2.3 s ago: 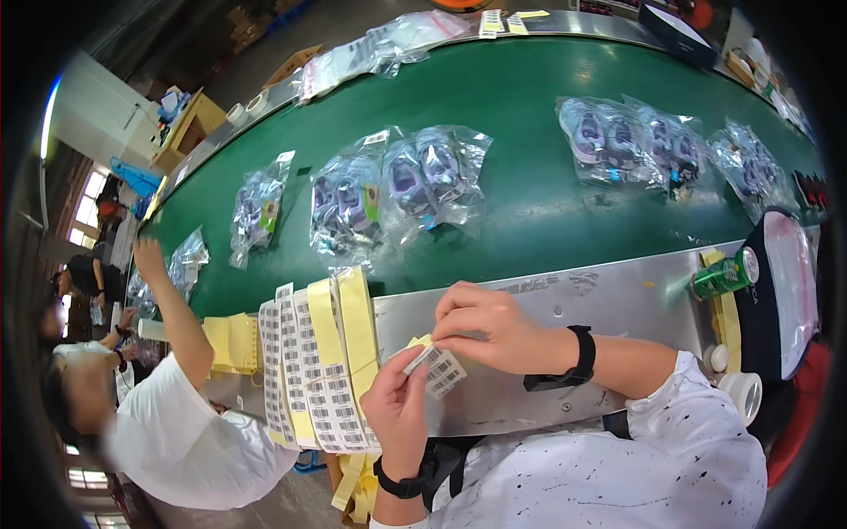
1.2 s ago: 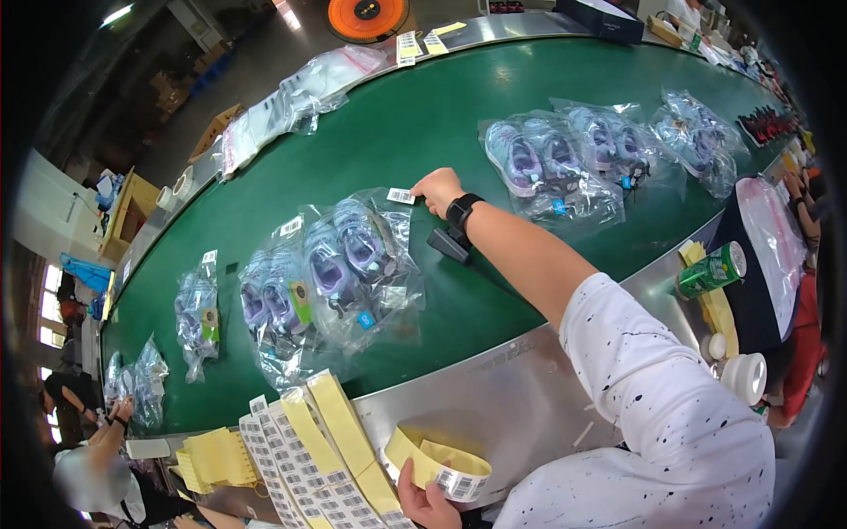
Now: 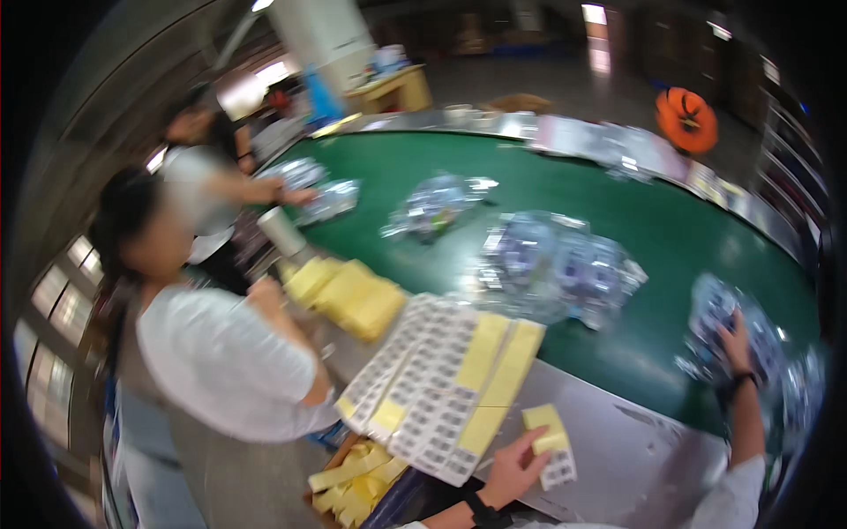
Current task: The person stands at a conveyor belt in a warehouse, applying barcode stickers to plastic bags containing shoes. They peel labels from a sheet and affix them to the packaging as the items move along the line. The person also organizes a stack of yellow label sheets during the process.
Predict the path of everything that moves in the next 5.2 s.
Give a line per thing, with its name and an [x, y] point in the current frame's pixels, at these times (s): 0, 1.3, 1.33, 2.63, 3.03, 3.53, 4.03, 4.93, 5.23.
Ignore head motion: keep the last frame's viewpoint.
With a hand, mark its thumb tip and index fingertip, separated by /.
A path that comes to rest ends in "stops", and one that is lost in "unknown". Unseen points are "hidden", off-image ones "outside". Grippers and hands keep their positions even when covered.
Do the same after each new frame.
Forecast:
short yellow-backed barcode label strip: [549, 444] [553, 438] [553, 437] [550, 448] [550, 447] [554, 451] [567, 455] [581, 432] [593, 438]
bagged blue and purple shoes: [728, 331] [647, 297] [647, 297] [602, 289] [595, 286] [591, 285] [602, 284] [612, 280] [612, 280]
bagged blue and purple shoes with green tag: [801, 390] [801, 390] [801, 390] [801, 390] [801, 390] [801, 390] [801, 390] [675, 310] [670, 309]
white barcode sticker: hidden [548, 437] [549, 437] [675, 256] [664, 253] [642, 260] [646, 266] hidden hidden
left hand: [542, 455]/[540, 431] [540, 444]/[542, 430] [540, 444]/[542, 430] [538, 453]/[532, 426] [536, 453]/[532, 426] [542, 456]/[537, 432] [556, 459]/[551, 435] [573, 434]/[559, 410] [584, 455]/[585, 433]
right hand: [718, 326]/[725, 305] [568, 439]/[568, 431] [570, 438]/[569, 431] [660, 271]/[675, 259] [669, 254]/[672, 254] [647, 260]/[648, 260] [653, 266]/[655, 269] [692, 321]/[699, 297] [602, 459]/[595, 452]

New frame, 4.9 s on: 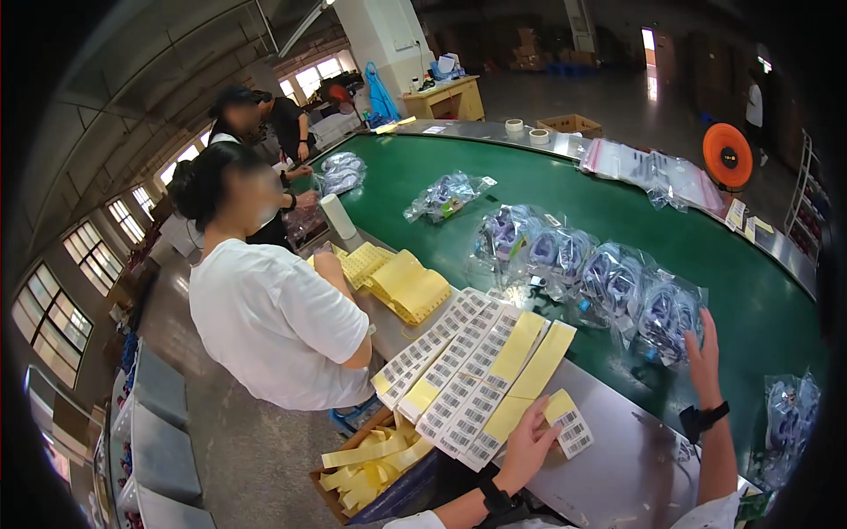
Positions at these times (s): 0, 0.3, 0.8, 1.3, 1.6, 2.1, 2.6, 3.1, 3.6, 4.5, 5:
short yellow-backed barcode label strip: [566, 422] [574, 422] [572, 441] [565, 438] [572, 442] [577, 429] [581, 433] [577, 443] [566, 462] [564, 467] [570, 453]
bagged blue and purple shoes with green tag: [670, 315] [661, 308] [661, 308] [661, 308] [661, 308] [661, 308] [661, 308] [661, 308] [618, 304] [605, 301] [591, 285]
bagged blue and purple shoes: [786, 426] [786, 426] [786, 426] [786, 426] [786, 426] [786, 426] [786, 426] [786, 426] [786, 426] [786, 426] [751, 386]
white barcode sticker: hidden hidden hidden hidden [564, 444] [574, 438] [578, 432] [663, 342] [700, 285] [659, 290] [645, 274]
left hand: [557, 421]/[549, 397] [562, 437]/[566, 415] [575, 451]/[583, 434] [566, 454]/[578, 442] [559, 449]/[567, 437] [567, 442]/[577, 428] [572, 448]/[578, 424] [564, 449]/[560, 419] [552, 466]/[552, 441] [550, 471]/[549, 445] [553, 451]/[559, 427]
right hand: [690, 335]/[700, 313] [579, 446]/[574, 439] [597, 445]/[598, 440] [593, 444]/[591, 444] [591, 440]/[587, 442] [598, 431]/[591, 434] [600, 430]/[604, 429] [683, 314]/[682, 311] [678, 301]/[694, 290] [670, 286]/[671, 286] [767, 348]/[768, 351]

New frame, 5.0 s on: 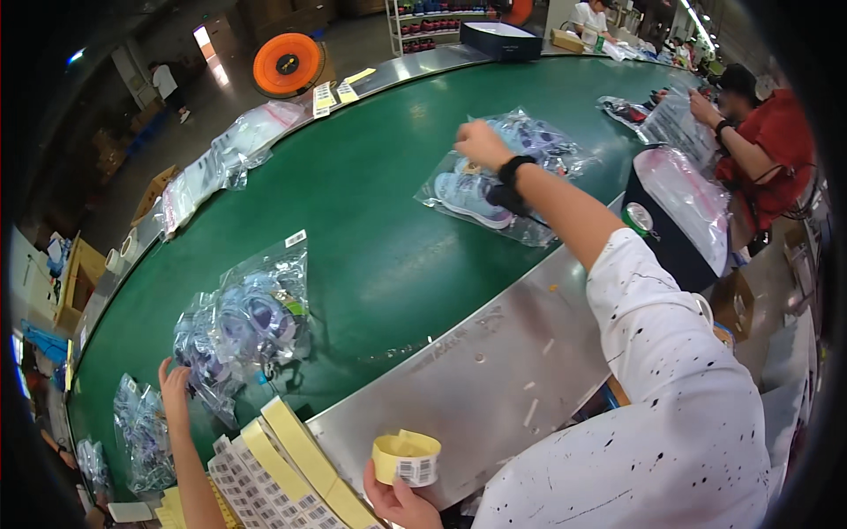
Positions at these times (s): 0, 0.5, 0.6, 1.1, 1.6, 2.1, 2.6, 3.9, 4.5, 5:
short yellow-backed barcode label strip: [406, 459] [389, 456] [393, 452] [404, 453] [399, 438] [414, 444] [418, 450] [381, 419] [367, 421] [367, 421]
long barcode label strip: [228, 496] [228, 496] [228, 496] [228, 496] [228, 496] [228, 496] [228, 496] [266, 508] [269, 506] [251, 491]
bagged blue and purple shoes: [476, 192] [392, 233] [378, 255] [349, 272] [349, 272] [355, 271] [327, 281] stops
white barcode sticker: hidden hidden hidden [388, 448] [385, 282] [388, 177] [352, 196] hidden hidden [297, 250]
left hand: [395, 479]/[370, 461] [389, 472]/[360, 456] [388, 471]/[354, 455] [389, 466]/[375, 453] [393, 455]/[361, 438] [392, 461]/[370, 445] [400, 466]/[380, 451] outside outside outside
right hand: [456, 146]/[461, 145] [403, 219]/[412, 198] [379, 250]/[381, 215] [399, 434]/[396, 430] [396, 400]/[397, 398] [378, 200]/[389, 178] [355, 188]/[358, 189] [430, 457]/[406, 458] outside outside

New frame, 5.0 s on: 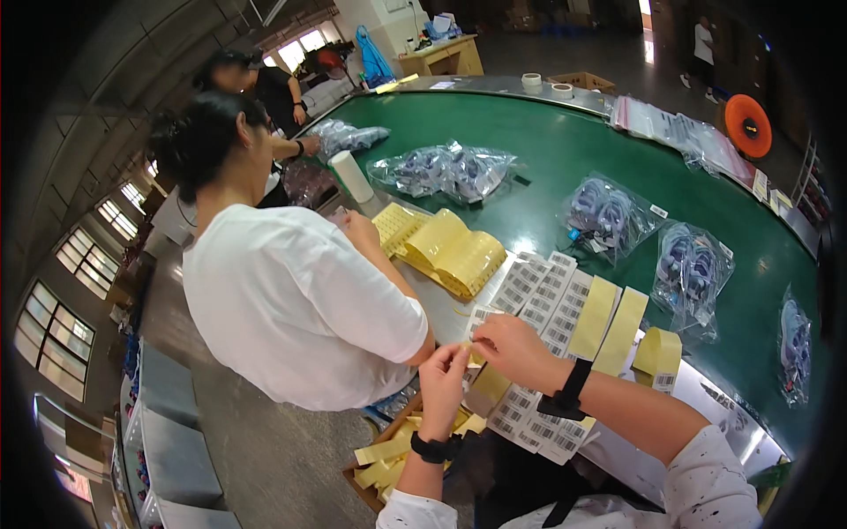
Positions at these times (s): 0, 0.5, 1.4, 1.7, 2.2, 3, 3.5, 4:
long barcode label strip: [506, 294] [507, 295] [489, 306] [496, 301] [508, 308] [503, 327] stops
bagged blue and purple shoes with orange tag: [794, 346] [794, 346] [794, 346] [794, 346] [794, 346] [794, 346] [794, 346] [766, 336]
white barcode sticker: [476, 325] [475, 329] hidden hidden hidden [639, 363] [811, 294] [793, 301]
left hand: [465, 351]/[469, 349] [471, 350]/[471, 349] [443, 370]/[447, 373] [439, 370]/[443, 372] [509, 386]/[516, 359] [634, 363]/[633, 343] [690, 358]/[690, 337] [755, 351]/[766, 342]
right hand: [477, 347]/[478, 343] [484, 346]/[485, 344] [514, 343]/[517, 339] [464, 340]/[478, 338] [549, 382]/[562, 370] [671, 355]/[668, 355] [807, 309]/[813, 304] [787, 318]/[797, 308]

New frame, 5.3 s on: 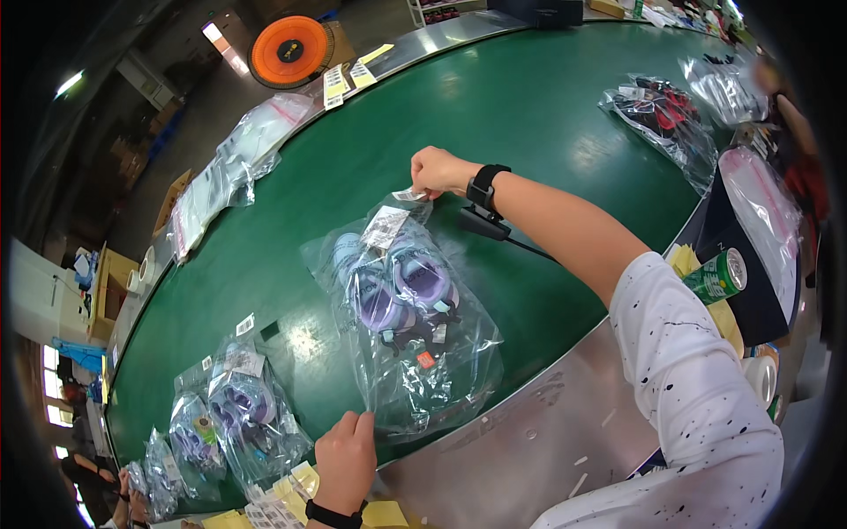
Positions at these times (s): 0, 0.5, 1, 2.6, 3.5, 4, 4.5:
short yellow-backed barcode label strip: [384, 516] [384, 516] outside [291, 514] [297, 519] outside outside
bagged blue and purple shoes with orange tag: [404, 311] [321, 317] stops
white barcode sticker: [408, 194] [390, 205] stops
left hand: [365, 434]/[367, 422] outside outside outside outside stops
right hand: [412, 192]/[416, 186] [389, 224]/[373, 192] [412, 528]/[412, 523] [306, 526]/[316, 523] outside outside outside

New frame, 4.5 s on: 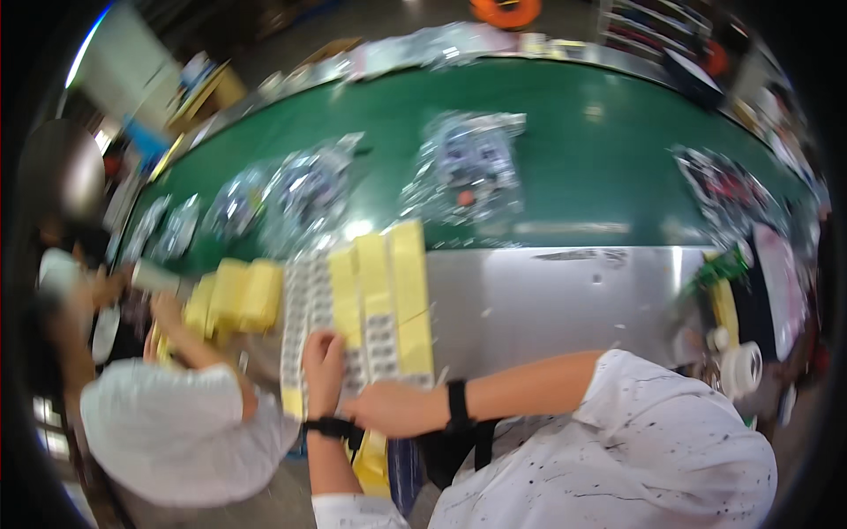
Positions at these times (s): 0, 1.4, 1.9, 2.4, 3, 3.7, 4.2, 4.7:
bundle of yellow label sheets: [724, 304] [724, 304] [722, 311] [712, 314] [704, 248] [562, 217] [524, 282] [536, 282]
black pen: hidden hidden hidden hidden hidden [700, 227] [651, 221] [744, 144]
left hand: [338, 339]/[337, 340] [663, 232]/[679, 228] [707, 256]/[718, 260] [699, 255]/[708, 257] [700, 170]/[710, 175] [547, 229]/[540, 224] [497, 371]/[496, 377] [538, 293]/[527, 281]
right hand: [360, 422]/[364, 419] [541, 340]/[540, 339] [507, 372]/[505, 369] [539, 369]/[533, 366] [538, 363]/[533, 362] [593, 310]/[588, 307] [658, 215]/[657, 214] [751, 155]/[748, 147]

